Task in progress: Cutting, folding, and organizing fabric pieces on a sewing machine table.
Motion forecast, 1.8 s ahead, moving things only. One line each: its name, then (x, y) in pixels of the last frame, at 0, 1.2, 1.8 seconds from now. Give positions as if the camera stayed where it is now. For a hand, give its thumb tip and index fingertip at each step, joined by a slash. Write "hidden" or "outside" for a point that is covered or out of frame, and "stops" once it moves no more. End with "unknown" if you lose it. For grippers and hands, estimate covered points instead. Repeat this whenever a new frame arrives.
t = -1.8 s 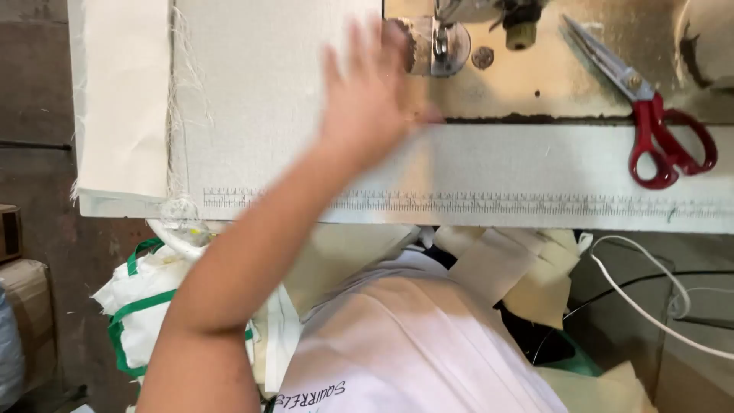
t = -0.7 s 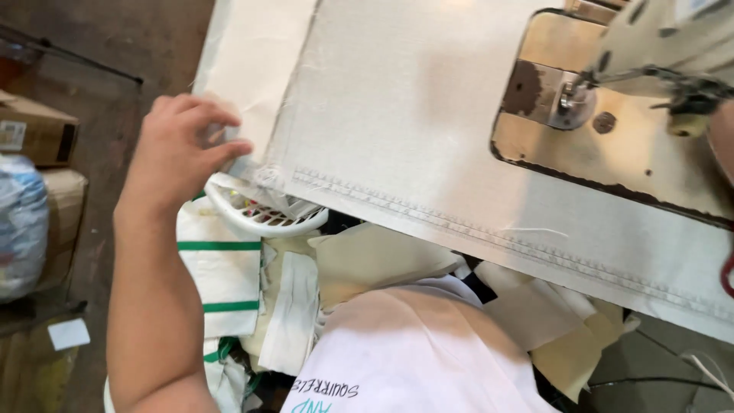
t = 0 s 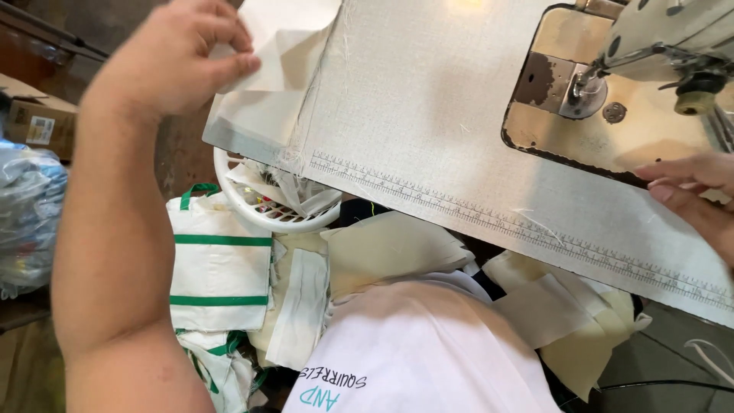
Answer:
cream canvas strip: (284, 29) (486, 145) (486, 145)
left hand: (258, 65)/(254, 69) (466, 284)/(462, 260) (354, 226)/(355, 222)
right hand: (653, 187)/(640, 169) outside/(592, 399) (452, 291)/(449, 275)

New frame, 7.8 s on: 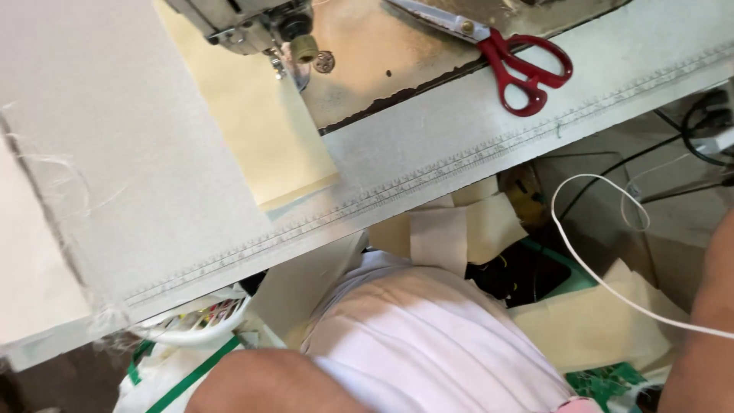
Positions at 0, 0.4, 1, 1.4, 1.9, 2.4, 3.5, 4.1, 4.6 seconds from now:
folded white fabric piece: hidden hidden (700, 121) (594, 154) (428, 264) (139, 183) (230, 109) (227, 106) (216, 134)

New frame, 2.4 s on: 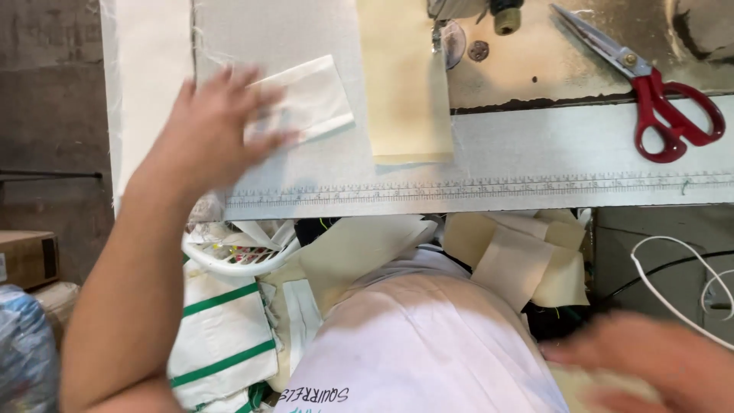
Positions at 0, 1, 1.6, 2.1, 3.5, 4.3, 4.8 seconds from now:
pale yellow fabric strip: (404, 57) (404, 57) (404, 57) (404, 57) (404, 57) (401, 33) (398, 34)
folded white fabric piece: (281, 109) (377, 74) (374, 71) (362, 90) (366, 84) stops
left hand: (293, 131)/(279, 86) (419, 35)/(408, 29) (417, 36)/(405, 37) (408, 52)/(418, 35) (427, 55)/(426, 36) (430, 134)/(417, 114) (427, 141)/(422, 115)
right hand: (567, 376)/(596, 385) (447, 100)/(453, 103) (448, 96)/(448, 100) (425, 119)/(446, 129) (430, 127)/(434, 114) (671, 109)/(676, 57) (712, 103)/(701, 162)

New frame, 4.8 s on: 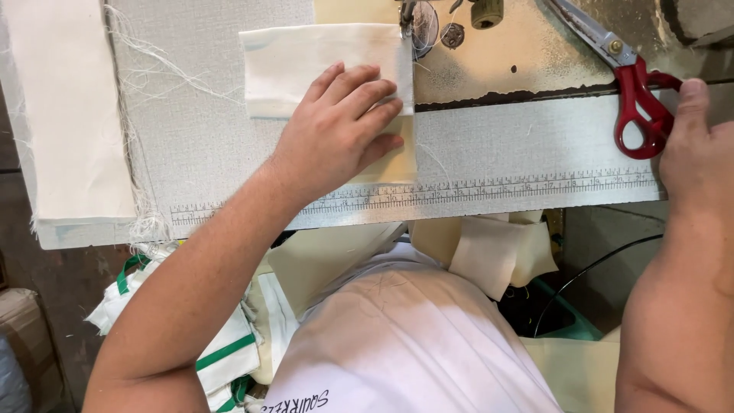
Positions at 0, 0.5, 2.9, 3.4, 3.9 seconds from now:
pale yellow fabric strip: (361, 14) (385, 151) (202, 21) (212, 45) (216, 48)
folded white fabric piece: (327, 69) (327, 52) (300, 104) (305, 112) (306, 109)
left hand: (401, 136)/(394, 107) (402, 136)/(391, 99) (404, 79)/(389, 21) (411, 79)/(393, 21) (413, 75)/(397, 16)

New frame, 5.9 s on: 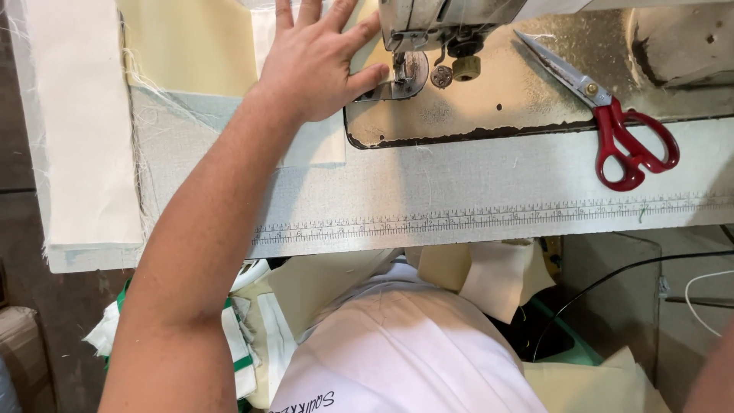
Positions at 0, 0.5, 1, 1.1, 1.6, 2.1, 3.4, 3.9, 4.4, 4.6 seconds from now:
red-handled scissors: (606, 109) (606, 109) (606, 109) (606, 109) (601, 119) (486, 294) (565, 203) (579, 145) stops
pale yellow fabric strip: (212, 48) (203, 49) (238, 90) (330, 80) (375, 233) (375, 233) (375, 233) (388, 227) (388, 235) (391, 237)
folded white fabric piece: (300, 86) (293, 85) (306, 102) (327, 138) (401, 180) (401, 180) (401, 180) (426, 166) (422, 162) (420, 160)
left hand: (389, 63)/(379, 18) (385, 66)/(375, 23) (265, 64)/(258, 35) (286, 134)/(273, 116) (345, 268)/(299, 208) (317, 217)/(324, 219) (235, 346)/(219, 305) (415, 171)/(410, 118) (416, 170)/(401, 110) (416, 169)/(401, 109)

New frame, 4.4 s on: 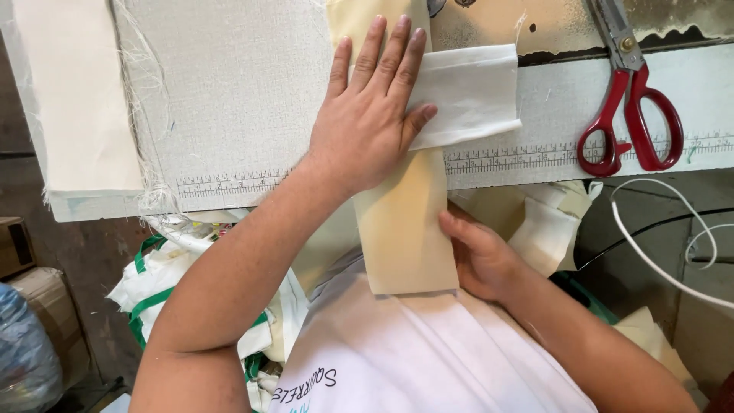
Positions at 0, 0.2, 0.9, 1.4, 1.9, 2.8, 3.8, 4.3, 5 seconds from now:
pale yellow fabric strip: (401, 184) (405, 184) (400, 187) (402, 181) (400, 168) (411, 179) (417, 185) (415, 184) (401, 181)
folded white fabric piece: (442, 98) (439, 95) (440, 97) (439, 95) (439, 108) (374, 99) (370, 107) (372, 104) (365, 103)
left hand: (434, 107)/(418, 35) (434, 106)/(418, 32) (437, 109)/(423, 34) (440, 106)/(427, 28) (454, 83)/(449, 72) (394, 105)/(395, 67) (431, 136)/(407, 90) (425, 122)/(412, 85) (424, 128)/(414, 63)
right hand: (441, 220)/(413, 206) (435, 230)/(410, 206) (416, 223)/(404, 201) (423, 210)/(424, 208) (421, 212)/(424, 213) (418, 220)/(416, 210) (419, 226)/(419, 222) (417, 225)/(413, 225) (410, 231)/(406, 222)

